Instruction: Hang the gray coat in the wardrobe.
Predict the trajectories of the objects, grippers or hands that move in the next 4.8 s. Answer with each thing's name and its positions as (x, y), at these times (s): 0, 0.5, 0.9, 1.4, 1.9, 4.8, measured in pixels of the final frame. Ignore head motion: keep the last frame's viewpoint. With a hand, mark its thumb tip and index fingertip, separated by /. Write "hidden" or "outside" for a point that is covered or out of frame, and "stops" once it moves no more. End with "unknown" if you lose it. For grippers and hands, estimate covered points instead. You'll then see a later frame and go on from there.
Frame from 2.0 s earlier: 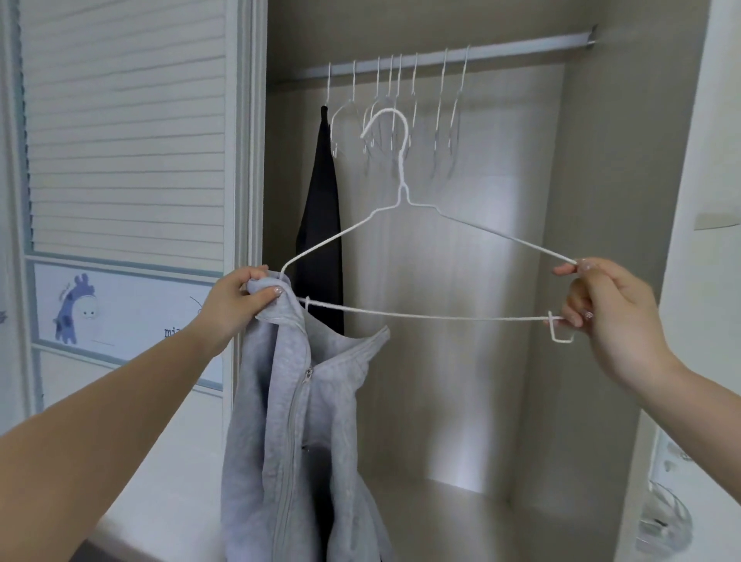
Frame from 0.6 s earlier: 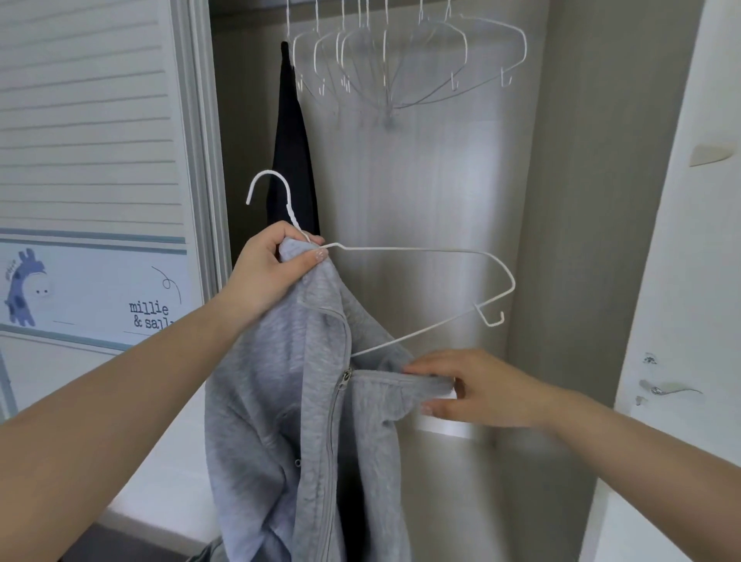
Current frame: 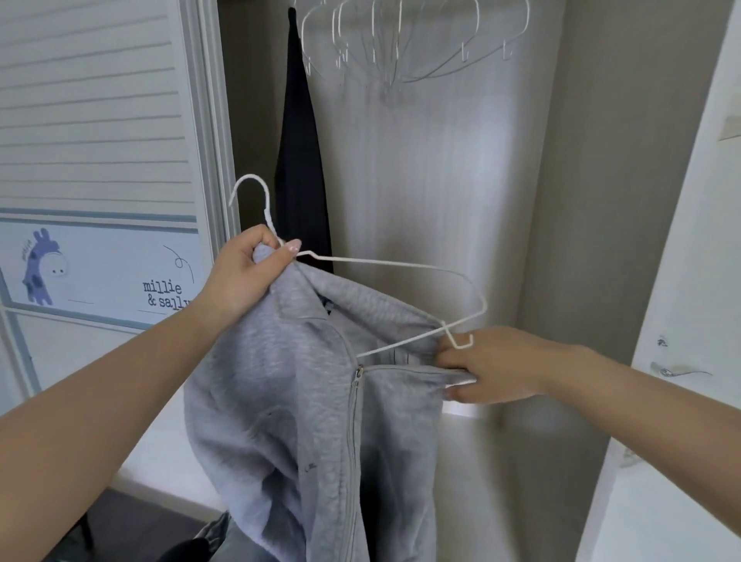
gray zip-up coat: (324, 417) (353, 422) (386, 441) (412, 432) (405, 415) (316, 138)
white wire hanger: (289, 251) (302, 277) (370, 309) (446, 272) (423, 249) outside
left hand: (296, 242)/(279, 261) (311, 275)/(290, 286) (384, 318)/(359, 315) (375, 294)/(355, 288) (348, 260)/(357, 257) unknown
right hand: (441, 391)/(439, 375) (483, 356)/(481, 344) (458, 314)/(457, 311) (473, 325)/(482, 324) (515, 341)/(495, 314) (286, 12)/(293, 19)

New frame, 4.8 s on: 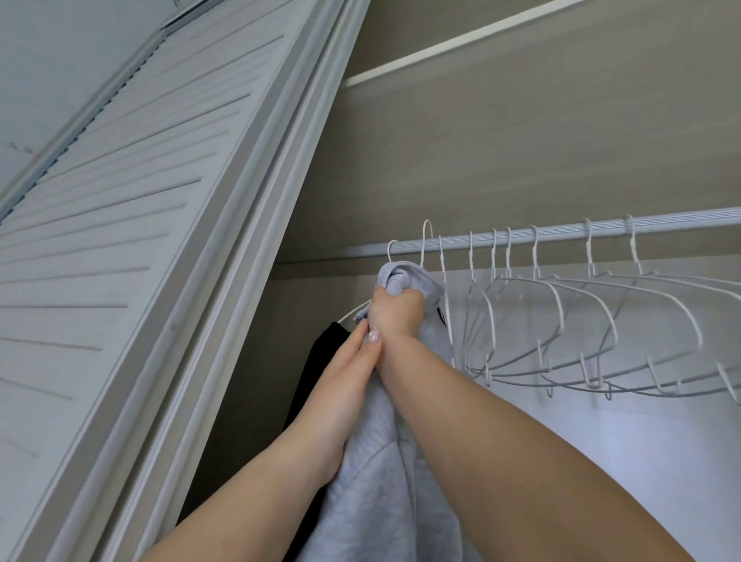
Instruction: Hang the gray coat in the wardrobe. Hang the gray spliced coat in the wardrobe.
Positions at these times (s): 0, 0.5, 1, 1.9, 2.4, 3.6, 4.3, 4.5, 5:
gray zip-up coat: (388, 463) (382, 479) outside hidden hidden hidden hidden hidden hidden
right hand: (378, 286)/(385, 294) (382, 310)/(383, 321) (340, 367)/(379, 337) unknown

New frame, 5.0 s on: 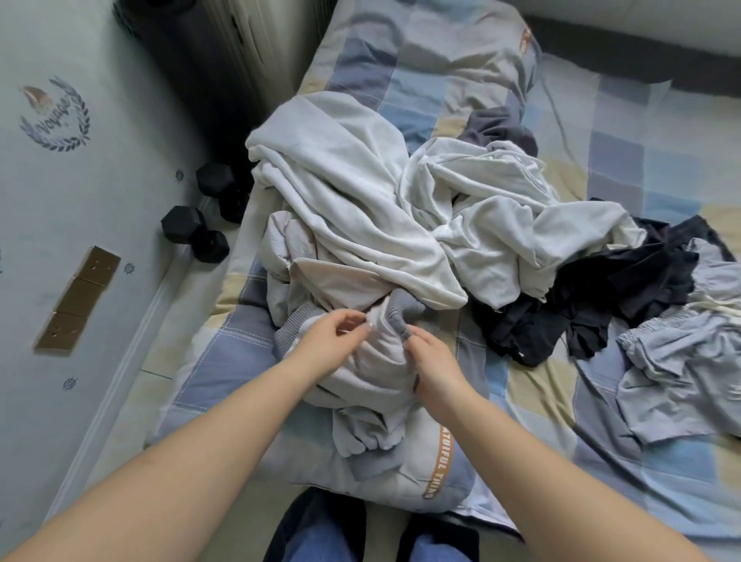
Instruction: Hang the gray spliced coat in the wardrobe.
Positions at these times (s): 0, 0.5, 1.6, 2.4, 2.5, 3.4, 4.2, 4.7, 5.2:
two-tone gray spliced coat: (365, 365) (362, 407) hidden hidden hidden hidden hidden hidden hidden
left hand: (372, 325)/(369, 317) (382, 336)/(418, 314) unknown
right hand: (406, 348)/(382, 332) (431, 356)/(415, 363) unknown

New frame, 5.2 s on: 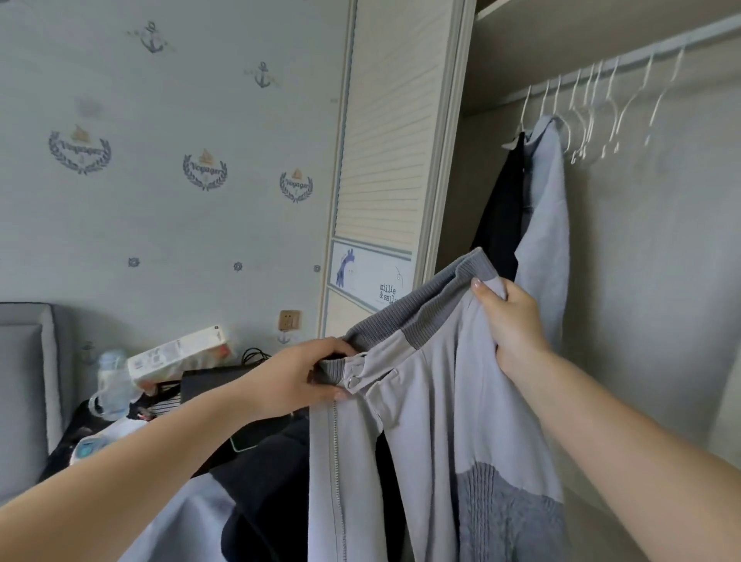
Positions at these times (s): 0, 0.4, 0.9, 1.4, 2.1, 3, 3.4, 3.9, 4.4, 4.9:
two-tone gray spliced coat: (440, 429) (440, 329) (493, 287) (527, 246) (548, 241) (491, 360) (459, 381) stops
white wire hanger: (673, 81) (673, 81) (673, 81) (673, 81) (670, 82) (582, 219) (556, 267) (531, 271) (494, 299) (495, 293)
left hand: (348, 393)/(359, 356) (380, 318)/(380, 308) (454, 233)/(453, 227) (523, 208)/(527, 208) (548, 206)/(550, 206) (509, 294)/(511, 290) (474, 303)/(472, 303) (471, 312)/(475, 310) (493, 309)/(491, 305) (495, 304)/(492, 298)
right hand: (475, 277)/(471, 282) (503, 247)/(495, 254) (567, 233)/(566, 241) (667, 100)/(712, 84) (659, 88)/(637, 117) (619, 270)/(595, 266) (646, 329)/(620, 331) (642, 309)/(610, 317) (574, 328)/(574, 343) (466, 403)/(482, 391)

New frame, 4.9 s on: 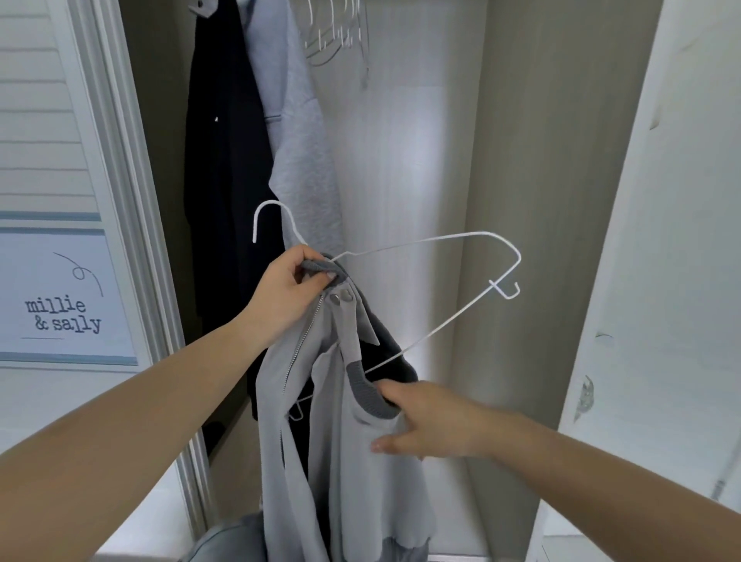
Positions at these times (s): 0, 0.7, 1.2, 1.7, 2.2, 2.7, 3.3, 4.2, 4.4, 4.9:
two-tone gray spliced coat: (347, 429) (352, 414) (352, 408) (352, 412) (343, 413) (361, 424) (398, 411) (416, 399) (406, 383) (379, 383)
white wire hanger: (324, 257) (260, 266) (265, 282) (269, 300) (262, 307) (321, 322) (405, 270) (423, 248) (429, 232) (376, 249)
left hand: (330, 273)/(330, 267) (278, 274)/(288, 265) (274, 293)/(287, 284) (272, 311)/(286, 307) (262, 320)/(277, 314) (319, 333)/(333, 335) (364, 298)/(362, 283) (357, 326)/(357, 334) (332, 287)/(330, 253) (321, 275)/(336, 251)
right hand: (370, 447)/(368, 408) (428, 346)/(443, 338) (419, 339)/(429, 329) (441, 328)/(446, 323) (433, 336)/(441, 329) (416, 296)/(402, 293) (437, 285)/(456, 299) (453, 261)/(444, 250) (454, 252)/(450, 250) (455, 287)/(448, 275)

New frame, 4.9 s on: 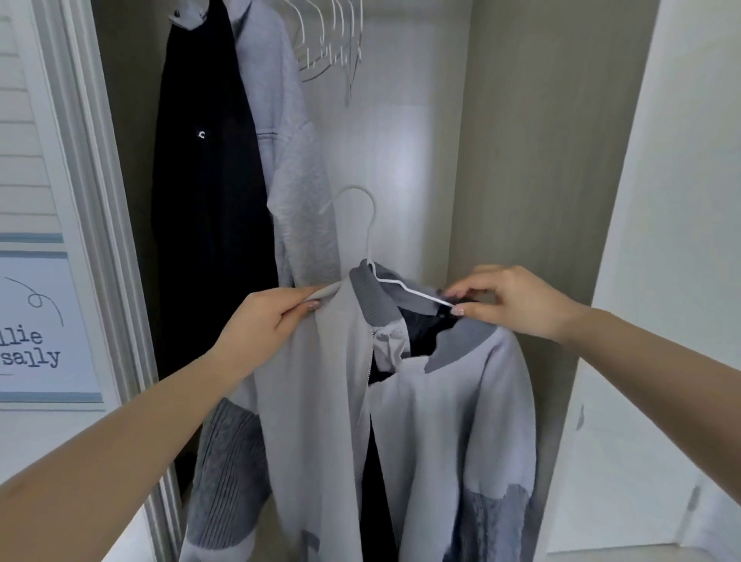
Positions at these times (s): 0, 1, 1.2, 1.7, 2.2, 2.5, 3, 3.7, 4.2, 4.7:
gray zip-up coat: (292, 168) (292, 168) (292, 168) (292, 168) (279, 123) (277, 81) (165, 96) (149, 91) (176, 64) (161, 114)
two-tone gray spliced coat: (376, 417) (371, 418) (388, 363) (433, 265) (384, 232) (336, 187) (230, 159) (233, 121) (278, 114) (243, 142)
white wire hanger: (372, 273) (381, 272) (378, 228) (433, 143) (378, 132) (322, 83) (218, 49) outside outside outside
left hand: (312, 300)/(328, 274) (300, 301)/(303, 299) (299, 259)/(303, 260) (341, 136)/(350, 140) (277, 148)/(261, 149) (274, 89)/(275, 100) (179, 37)/(178, 49) (186, 33)/(131, 16) (241, 41)/outside (214, 91)/(191, 37)
right hand: (453, 311)/(444, 299) (402, 285)/(416, 303) (432, 290)/(409, 279) (444, 216)/(436, 187) (373, 208)/(374, 173) (313, 142)/(302, 112) (214, 90)/(203, 79) outside outside (200, 37)/(206, 12)

